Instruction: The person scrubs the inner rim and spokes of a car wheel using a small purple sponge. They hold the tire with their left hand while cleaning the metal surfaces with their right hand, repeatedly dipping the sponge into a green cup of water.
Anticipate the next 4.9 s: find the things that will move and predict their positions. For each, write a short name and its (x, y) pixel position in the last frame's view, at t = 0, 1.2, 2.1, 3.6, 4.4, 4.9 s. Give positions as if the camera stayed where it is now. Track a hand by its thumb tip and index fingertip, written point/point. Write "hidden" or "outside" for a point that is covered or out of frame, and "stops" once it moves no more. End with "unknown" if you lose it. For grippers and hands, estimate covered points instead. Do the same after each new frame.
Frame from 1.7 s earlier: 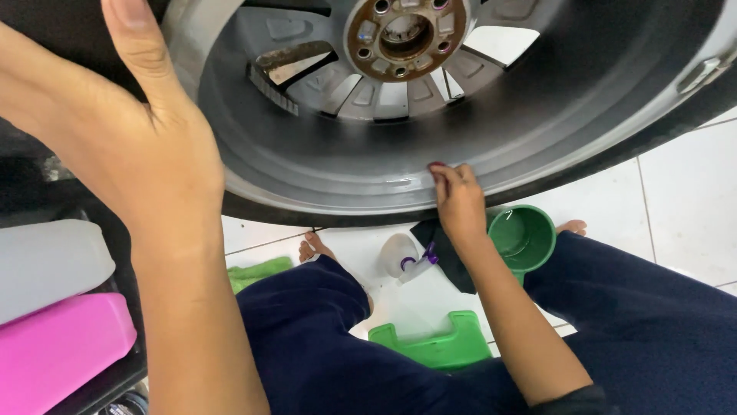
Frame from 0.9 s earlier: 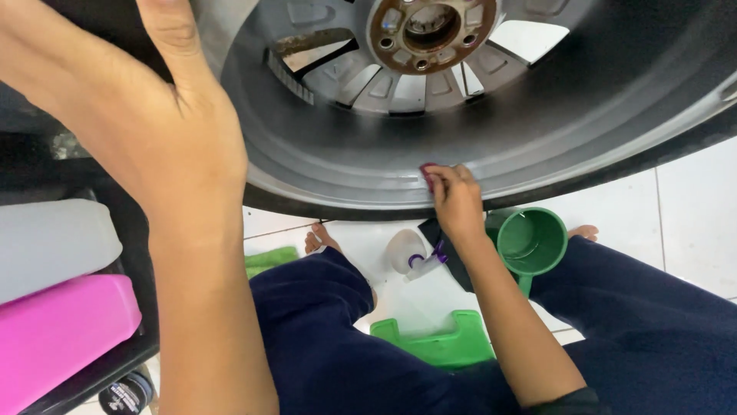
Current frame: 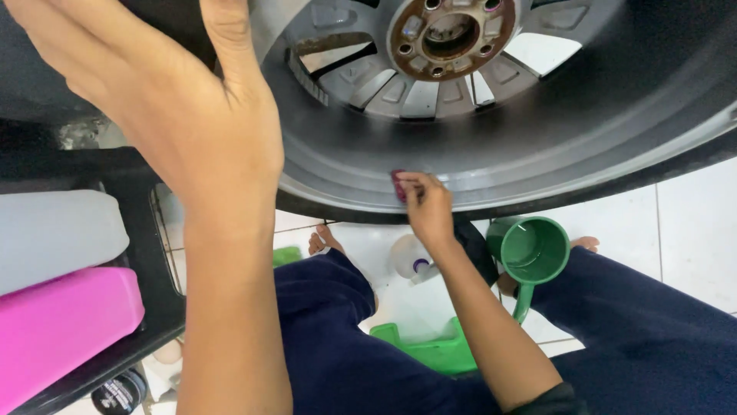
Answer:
small purple sponge: (398, 184) (358, 175) hidden (269, 123) (268, 135) (273, 144)
right hand: (405, 183)/(397, 177) (367, 172)/(360, 165) (325, 164)/(323, 153) (275, 106)/(281, 95) (273, 132)/(277, 118) (277, 141)/(278, 128)

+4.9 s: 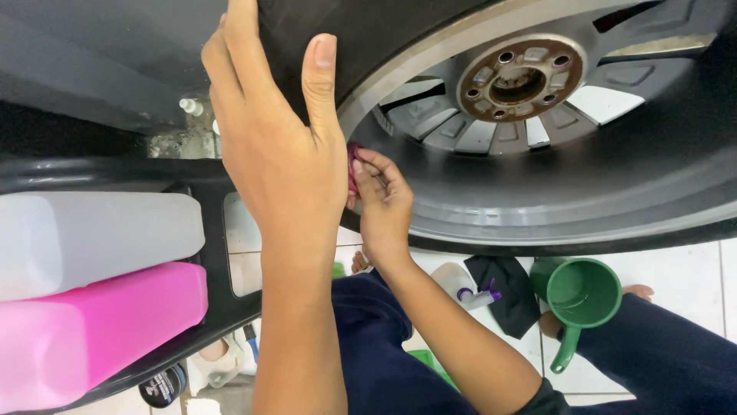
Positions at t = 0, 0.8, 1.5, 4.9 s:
small purple sponge: (352, 168) (401, 205) (384, 202) (479, 233)
left hand: (314, 40)/outside (318, 82)/(267, 58) (330, 136)/(308, 121) unknown
right hand: (358, 165)/(357, 155) (410, 202)/(404, 197) (391, 200)/(388, 193) (474, 246)/(477, 220)

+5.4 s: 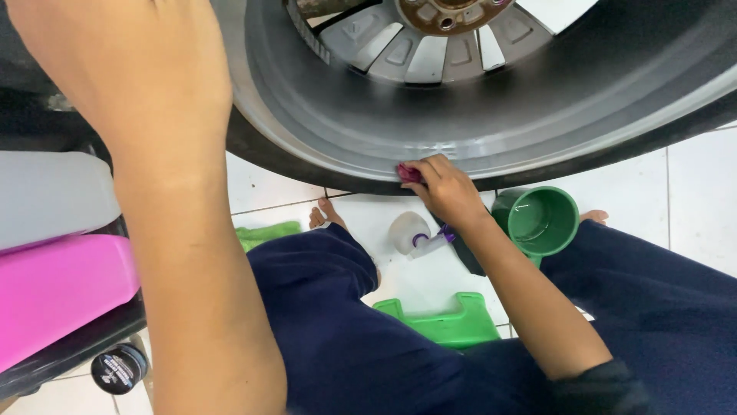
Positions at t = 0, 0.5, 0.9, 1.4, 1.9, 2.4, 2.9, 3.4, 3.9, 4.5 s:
small purple sponge: (409, 174) (406, 175) (401, 174) (317, 152) (296, 137) (286, 119) (279, 88) (269, 46) (264, 58) (273, 53)
left hand: (215, 61)/(216, 64) (206, 103)/(205, 106) (211, 126)/(209, 129) unknown
right hand: (410, 182)/(410, 164) (407, 179)/(413, 170) (399, 176)/(407, 171) (315, 156)/(328, 151) (287, 142)/(312, 137) (274, 108)/(290, 109) (268, 96)/(285, 100) (259, 59)/(283, 65) (265, 72)/(279, 78) (263, 69)/(287, 71)

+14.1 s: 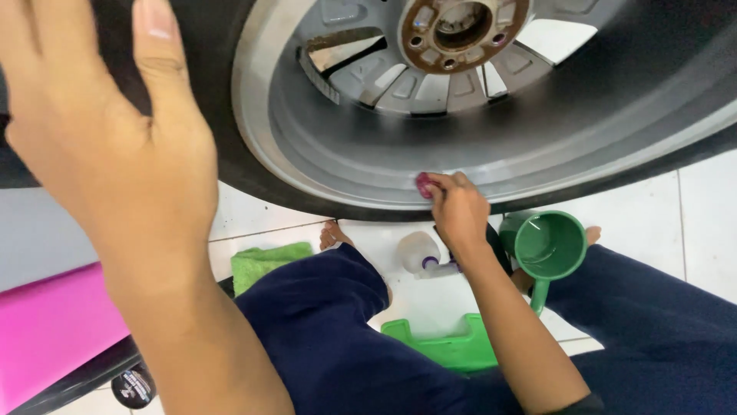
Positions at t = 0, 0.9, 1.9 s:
small purple sponge: (425, 184) (352, 176) (347, 171)
right hand: (431, 187)/(425, 177) (358, 179)/(357, 169) (356, 176)/(354, 167)

